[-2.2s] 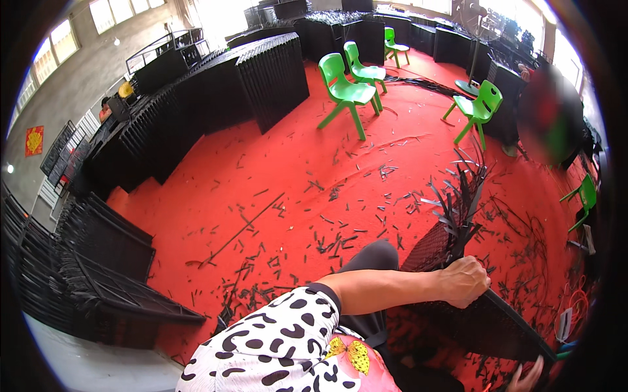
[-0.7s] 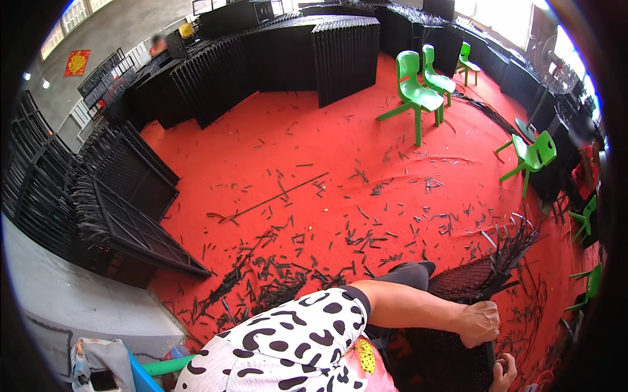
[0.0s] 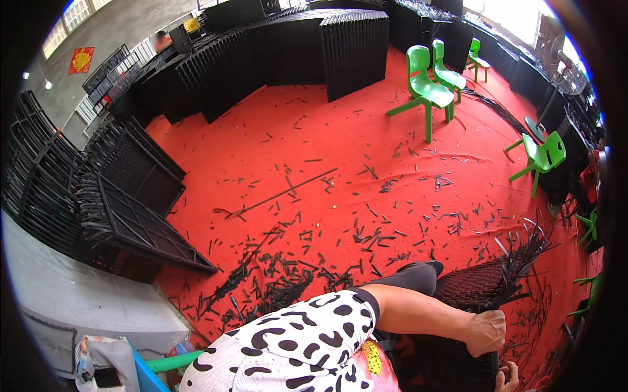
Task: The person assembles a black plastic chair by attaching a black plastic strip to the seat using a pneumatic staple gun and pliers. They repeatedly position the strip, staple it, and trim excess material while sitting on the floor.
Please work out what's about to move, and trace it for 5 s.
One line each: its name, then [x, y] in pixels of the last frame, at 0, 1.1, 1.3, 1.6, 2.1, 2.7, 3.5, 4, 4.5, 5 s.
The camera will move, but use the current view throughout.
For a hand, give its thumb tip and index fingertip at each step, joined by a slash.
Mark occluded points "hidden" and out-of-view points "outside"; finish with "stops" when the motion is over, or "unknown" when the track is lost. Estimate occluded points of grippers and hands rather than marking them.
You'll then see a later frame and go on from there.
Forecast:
black woven chair panel: [453, 358] [481, 362] [481, 362] [482, 366] [485, 377] [490, 374] [483, 377] [486, 376] outside [483, 378]
left hand: [477, 349]/[485, 343] [528, 318]/[534, 313] [512, 329]/[515, 327] [495, 338]/[499, 334] [490, 353]/[496, 346] [492, 348]/[501, 349] [491, 347]/[501, 350] [492, 343]/[501, 348] [492, 341]/[500, 344] [489, 353]/[496, 344]
right hand: [501, 372]/[509, 361] [500, 341]/[502, 340] [506, 345]/[506, 346] [514, 348]/[509, 353] [524, 350]/[519, 354] [506, 326]/[504, 337] [500, 349]/[499, 340] [497, 351]/[493, 345] [486, 356]/[497, 356] [498, 354]/[502, 352]

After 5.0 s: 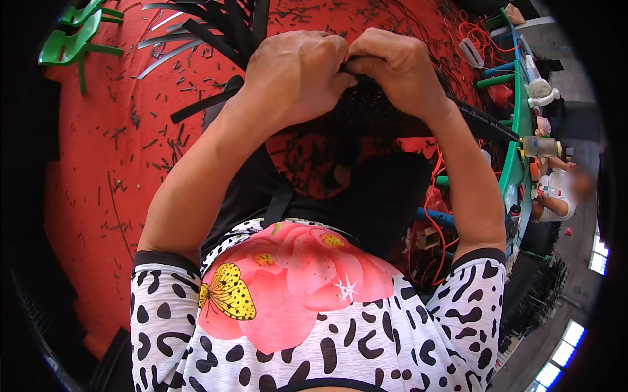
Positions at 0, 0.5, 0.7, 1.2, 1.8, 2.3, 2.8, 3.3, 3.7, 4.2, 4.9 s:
black woven chair panel: [373, 110] [383, 108] [387, 112] [415, 111] [482, 130] [462, 122] [449, 139] [429, 138] [425, 138] [428, 144] [453, 161]
gray pneumatic staple gun: hidden hidden hidden hidden [510, 230] [500, 230] [530, 205] [499, 200] [494, 191] [498, 189] [505, 234]
left hand: [340, 77]/[331, 61] [344, 90]/[343, 68] [340, 91]/[343, 71] [330, 74]/[338, 59] [403, 76]/[409, 65] [404, 97]/[410, 87] [409, 118]/[420, 108] [409, 117]/[421, 112] [410, 116]/[421, 114] [416, 118]/[424, 112] [393, 125]/[401, 107]
right hand: [351, 63]/[353, 56] [343, 67]/[341, 72] [345, 67]/[343, 72] [445, 111]/[461, 94] [510, 219]/[515, 232] [496, 231]/[499, 237] [512, 230]/[511, 219] [474, 249]/[475, 232] [470, 240]/[471, 225] [478, 234]/[476, 220] [496, 234]/[499, 232]

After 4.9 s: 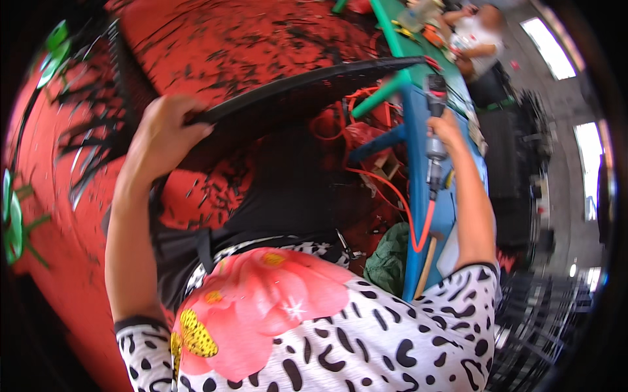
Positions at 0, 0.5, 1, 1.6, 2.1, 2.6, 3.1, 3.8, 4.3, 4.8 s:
black woven chair panel: [275, 106] [309, 98] [262, 99] [229, 120] [231, 108] [240, 108] [210, 143] [224, 132] [236, 122] [227, 116]
yellow-handled cutting pliers: [448, 178] [448, 178] [470, 130] [249, 94] [331, 70] [453, 199] hidden hidden hidden hidden
left hand: [203, 130]/[201, 110] [180, 124]/[182, 103] [199, 120]/[200, 88] [203, 115]/[208, 94] [198, 104]/[196, 69] [182, 72]/[195, 56] [173, 84]/[174, 50] [209, 129]/[203, 122] [210, 124]/[201, 113] [198, 125]/[209, 99]
right hand: [427, 120]/[430, 116] [451, 148]/[465, 152] [464, 139]/[472, 131] [295, 105]/[269, 68] [344, 93]/[340, 57] [445, 155]/[460, 148] [199, 119]/[203, 102] [226, 96]/[236, 113] [188, 63]/[199, 73] [192, 88]/[202, 87]

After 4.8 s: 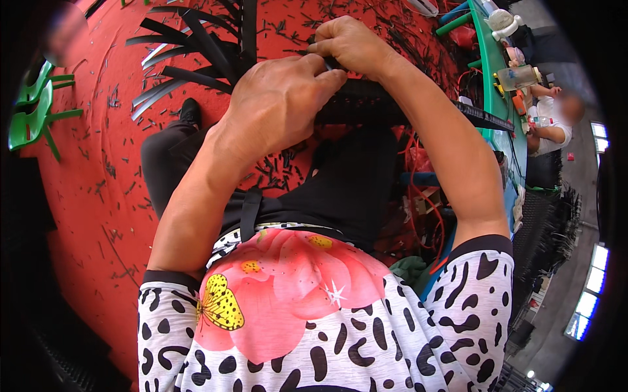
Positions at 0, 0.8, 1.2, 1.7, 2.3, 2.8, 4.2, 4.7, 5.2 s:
black woven chair panel: [358, 103] [365, 102] [369, 104] [419, 108] [346, 116] [367, 110] [423, 85] [400, 89] [392, 87]
gray pneumatic staple gun: [502, 197] [502, 197] [502, 197] [502, 197] [502, 197] [502, 197] [502, 197] [491, 185] [505, 163]
left hand: [313, 92]/[338, 72] [307, 96]/[336, 76] [306, 98]/[336, 79] [310, 93]/[333, 78] [312, 101]/[328, 60] [320, 111]/[325, 86] [320, 82]/[332, 64] [337, 102]/[349, 81] [333, 95]/[349, 80]
right hand: [308, 49]/[318, 52] [336, 65]/[318, 61] [336, 83]/[319, 82] [330, 119]/[341, 100] [345, 97]/[347, 92] [334, 94]/[331, 91] [470, 86]/[487, 76] [482, 181]/[488, 189] [485, 203]/[482, 188]

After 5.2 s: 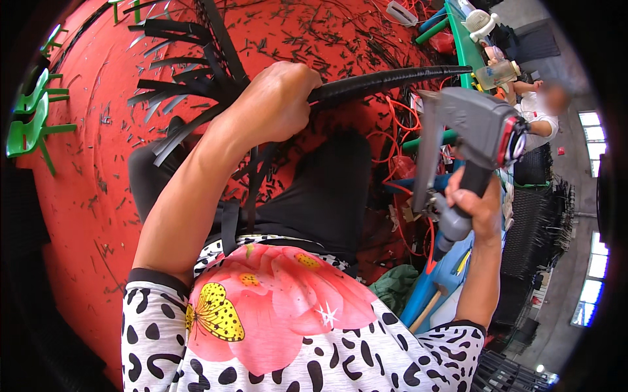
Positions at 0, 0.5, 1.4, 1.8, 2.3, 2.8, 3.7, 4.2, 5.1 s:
black woven chair panel: [348, 88] [324, 100] [325, 107] [347, 110] [372, 96] [345, 91] [312, 94] [329, 95] [398, 101]
gray pneumatic staple gun: [471, 147] [407, 135] [409, 120] [484, 169] [471, 192] stops
yellow-handled cutting pliers: [468, 261] [468, 261] [468, 261] [468, 261] [479, 258] [490, 255] [332, 66] [414, 169] [461, 263]
left hand: [295, 103]/[310, 88] [295, 106]/[309, 96] [298, 107]/[316, 95] [274, 107]/[294, 87] [243, 61]/[253, 52] [267, 76]/[281, 54] [273, 77]/[292, 66] [286, 49]/[296, 42] [296, 90]/[308, 76]
right hand: [459, 195]/[456, 181] [411, 209]/[411, 199] [412, 197]/[413, 187] [477, 175]/[478, 174] [471, 195]/[487, 197] [497, 245]/[497, 242] [348, 86]/[349, 66] [479, 205]/[488, 206] [314, 93]/[317, 89]

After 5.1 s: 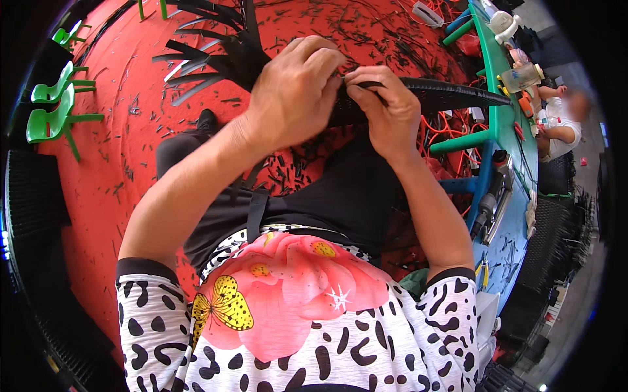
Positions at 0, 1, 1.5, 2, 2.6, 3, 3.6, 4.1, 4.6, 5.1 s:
black woven chair panel: [427, 96] [361, 103] [362, 95] [358, 97] [359, 101] [361, 102] [405, 93] [341, 102] [359, 96] [388, 103]
left hand: [330, 81]/[342, 68] [324, 100]/[321, 86] [315, 94]/[334, 75] [311, 89]/[330, 72] [308, 92]/[331, 76] [313, 94]/[332, 79] [309, 90]/[327, 76] [315, 91]/[311, 66] [318, 93]/[326, 75] [305, 82]/[314, 67]
right hand: [347, 85]/[350, 82] [311, 45]/[329, 54] [321, 62]/[307, 57] [327, 64]/[318, 62] [329, 78]/[318, 79] [323, 86]/[310, 89] [331, 106]/[334, 92] [340, 74]/[337, 70] [325, 73]/[326, 75] [459, 141]/[468, 135]

